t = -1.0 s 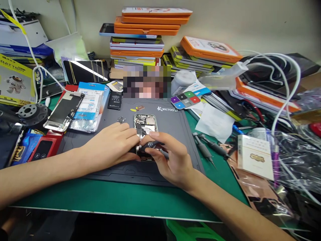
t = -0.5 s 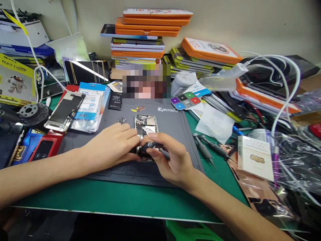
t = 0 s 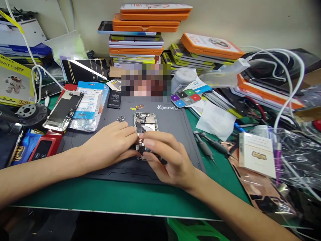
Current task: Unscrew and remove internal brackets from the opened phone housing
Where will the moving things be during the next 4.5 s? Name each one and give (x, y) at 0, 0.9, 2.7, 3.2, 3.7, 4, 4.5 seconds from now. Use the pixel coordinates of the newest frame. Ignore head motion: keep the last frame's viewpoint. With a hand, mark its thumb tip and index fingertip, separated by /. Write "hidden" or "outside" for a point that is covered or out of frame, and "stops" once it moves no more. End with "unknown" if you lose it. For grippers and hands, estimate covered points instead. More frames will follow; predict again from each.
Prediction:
gray precision screwdriver: (149, 149) hidden (168, 144) hidden (219, 123) (218, 123) (209, 132)
left hand: (140, 153)/(133, 145) (142, 150)/(135, 148) (142, 154)/(142, 156) (140, 151)/(140, 152) (136, 145)/(129, 150) stops
right hand: (153, 154)/(144, 140) (160, 145)/(182, 120) (156, 158)/(163, 143) (179, 131)/(179, 104) (206, 129)/(202, 120) (209, 130)/(205, 119) (198, 134)/(208, 142)

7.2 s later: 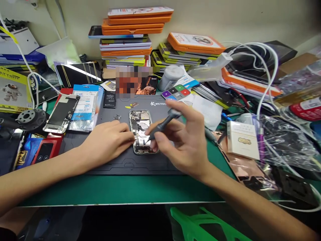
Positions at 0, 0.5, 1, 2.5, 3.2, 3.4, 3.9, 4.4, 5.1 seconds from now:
dark gray precision screwdriver with silver cap: (163, 125) (146, 138) (146, 137) hidden (148, 143) (148, 142) (148, 142) hidden hidden
left hand: (132, 142)/(131, 142) (133, 143)/(130, 144) (133, 144)/(131, 144) (137, 144)/(134, 146) (133, 135)/(130, 138) (133, 136)/(129, 138) (134, 137)/(129, 137) (134, 139)/(130, 135) (134, 137)/(131, 134)
right hand: (157, 136)/(171, 101) (147, 148)/(151, 129) (147, 147)/(151, 127) unknown

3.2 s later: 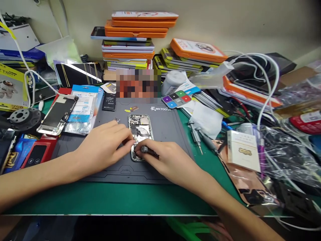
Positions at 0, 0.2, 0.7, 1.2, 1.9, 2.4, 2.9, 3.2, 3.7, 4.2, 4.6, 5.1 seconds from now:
dark gray precision screwdriver with silver cap: (147, 150) (147, 149) (147, 147) outside hidden hidden hidden hidden hidden hidden hidden hidden
left hand: (132, 141)/(128, 144) (132, 142)/(128, 143) (132, 142)/(128, 142) (133, 144)/(129, 140) (132, 142)/(129, 139) (131, 142)/(129, 136) (130, 141)/(128, 135) (129, 140)/(127, 134) (130, 141)/(128, 134) (130, 142)/(127, 136) stops
right hand: (142, 152)/(137, 153) (141, 151)/(137, 151) (140, 150)/(135, 149) outside unknown

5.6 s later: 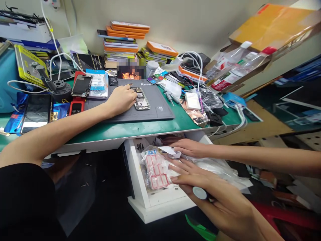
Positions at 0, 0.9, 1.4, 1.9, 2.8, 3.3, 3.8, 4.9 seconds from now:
dark gray precision screwdriver with silver cap: (199, 192) (131, 188) (130, 187) (129, 189) (131, 194) (139, 192) (137, 208) (128, 180)
left hand: (134, 100)/(131, 100) (136, 96)/(132, 96) (135, 96)/(132, 97) (133, 98)/(130, 99) (133, 99)/(131, 99) (134, 99)/(132, 100) (136, 99)/(134, 100) (142, 97)/(138, 102)
right hand: (184, 183)/(174, 181) (133, 186)/(124, 178) (132, 186)/(122, 179) (133, 188)/(121, 184) (136, 187)/(123, 183) (144, 185)/(128, 183) (160, 172)/(141, 174) unknown

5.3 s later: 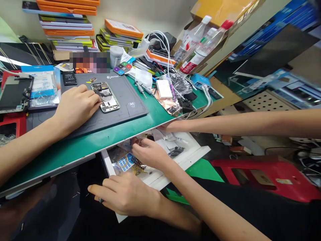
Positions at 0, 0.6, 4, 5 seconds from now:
dark gray precision screwdriver with silver cap: (101, 199) (121, 192) (116, 206) hidden
left hand: (102, 103)/(98, 107) (101, 103)/(98, 106) (65, 116)/(66, 118) (67, 113)/(68, 112)
right hand: (108, 187)/(101, 182) (120, 186)/(107, 181) (122, 200)/(103, 201) (121, 197)/(105, 193)

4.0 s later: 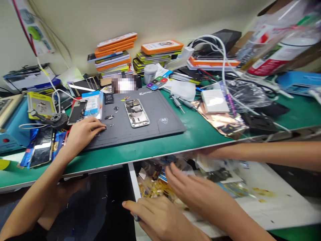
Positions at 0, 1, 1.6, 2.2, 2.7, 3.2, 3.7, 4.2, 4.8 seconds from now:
dark gray precision screwdriver with silver cap: (136, 217) hidden hidden (140, 211) (145, 164) (149, 125) (153, 92) (152, 95) (156, 92)
left hand: (104, 127)/(105, 127) (105, 124)/(107, 123) (105, 127)/(106, 127) (107, 127)/(105, 127) (107, 125)/(105, 123) (125, 126)/(125, 125) (131, 129)/(132, 124) (127, 131)/(132, 123) (128, 137)/(133, 129)
right hand: (143, 215)/(125, 206) (142, 211)/(128, 200) (147, 212)/(127, 204) (145, 204)/(129, 196) unknown

